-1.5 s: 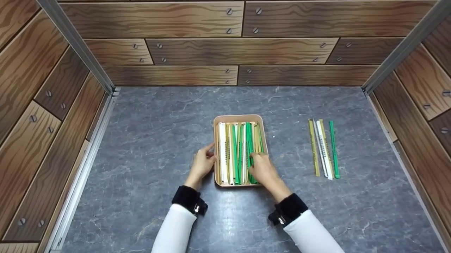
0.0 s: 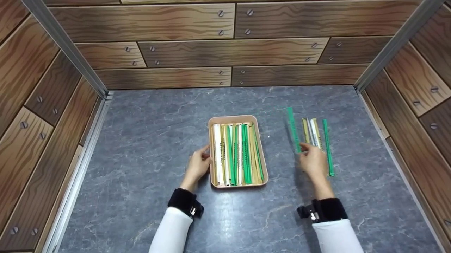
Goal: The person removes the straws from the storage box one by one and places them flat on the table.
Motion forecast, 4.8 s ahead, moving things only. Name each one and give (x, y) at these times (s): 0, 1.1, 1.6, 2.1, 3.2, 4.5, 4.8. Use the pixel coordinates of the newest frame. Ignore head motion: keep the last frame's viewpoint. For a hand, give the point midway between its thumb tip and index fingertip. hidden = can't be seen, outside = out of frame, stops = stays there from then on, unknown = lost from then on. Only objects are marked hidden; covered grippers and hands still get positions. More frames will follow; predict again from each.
green wrapped straw: (295, 136) (325, 147) stops
white wrapped straw: (240, 154) (240, 154) (240, 154) (240, 154) (243, 154) (303, 140) (304, 143)
right hand: (306, 150) (294, 152) (250, 162) (244, 166) (248, 164) (310, 151) (311, 152)

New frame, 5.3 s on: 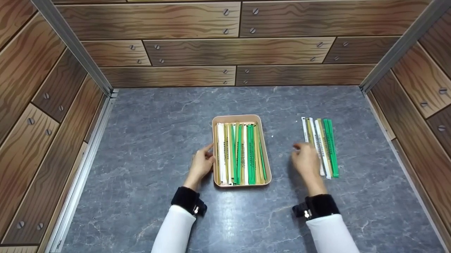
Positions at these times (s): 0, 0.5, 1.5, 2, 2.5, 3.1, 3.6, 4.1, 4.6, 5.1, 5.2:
green wrapped straw: (234, 153) (234, 153) (234, 153) (236, 150) (250, 137) (293, 131) (312, 139) (311, 146) stops
right hand: (298, 151) (245, 167) (240, 169) (244, 169) (257, 155) (303, 146) (319, 154) (319, 154) (284, 152) (252, 163) (250, 165)

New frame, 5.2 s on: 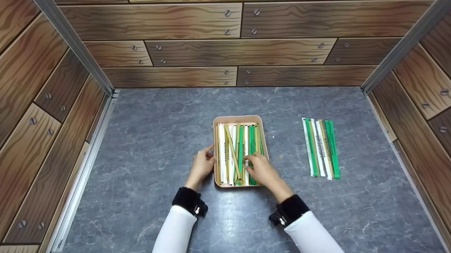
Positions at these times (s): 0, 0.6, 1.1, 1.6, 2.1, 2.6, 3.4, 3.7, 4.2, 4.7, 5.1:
white wrapped straw: (247, 155) (247, 155) (247, 155) (247, 155) (247, 154) (249, 154) (264, 137) (288, 138) (312, 140) (313, 146) (313, 146)
right hand: (250, 165) (249, 166) (251, 167) (252, 166) (253, 165) (252, 164) (276, 154) (294, 152) (319, 154) (307, 151) (267, 155)

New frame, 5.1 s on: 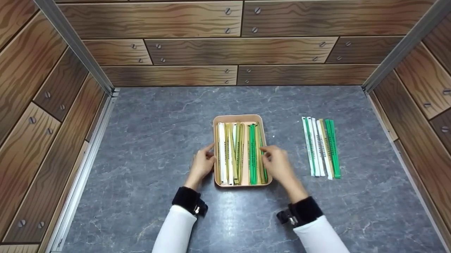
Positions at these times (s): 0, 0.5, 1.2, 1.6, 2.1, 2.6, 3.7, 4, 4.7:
green wrapped straw: (254, 154) (254, 154) (252, 154) (251, 154) (257, 146) (289, 138) (321, 148) stops
right hand: (267, 154) (257, 164) (255, 165) (255, 165) (264, 157) (297, 151) (327, 154) (300, 151) (260, 169)

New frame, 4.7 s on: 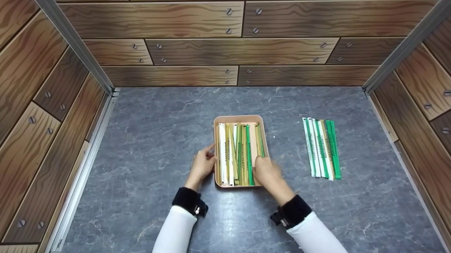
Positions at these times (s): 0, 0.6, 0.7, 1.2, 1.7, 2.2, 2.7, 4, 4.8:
gold wrapped straw: (259, 153) (254, 153) (253, 153) (253, 153) (252, 153) (254, 151) (260, 144) (329, 145) (331, 148)
right hand: (261, 169) (263, 170) (263, 171) (263, 167) (260, 168) (260, 166) (268, 156) (337, 155) (288, 152)

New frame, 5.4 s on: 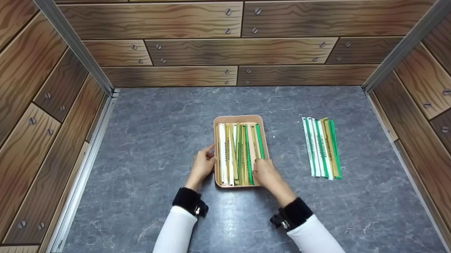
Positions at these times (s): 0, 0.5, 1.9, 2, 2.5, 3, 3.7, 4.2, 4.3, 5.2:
gold wrapped straw: (256, 153) (256, 154) (278, 142) (285, 142) (311, 141) (328, 144) (327, 147) stops
right hand: (260, 168) (264, 169) (286, 152) (292, 152) (319, 153) (335, 154) (325, 153) (279, 151) (275, 149) (271, 145)

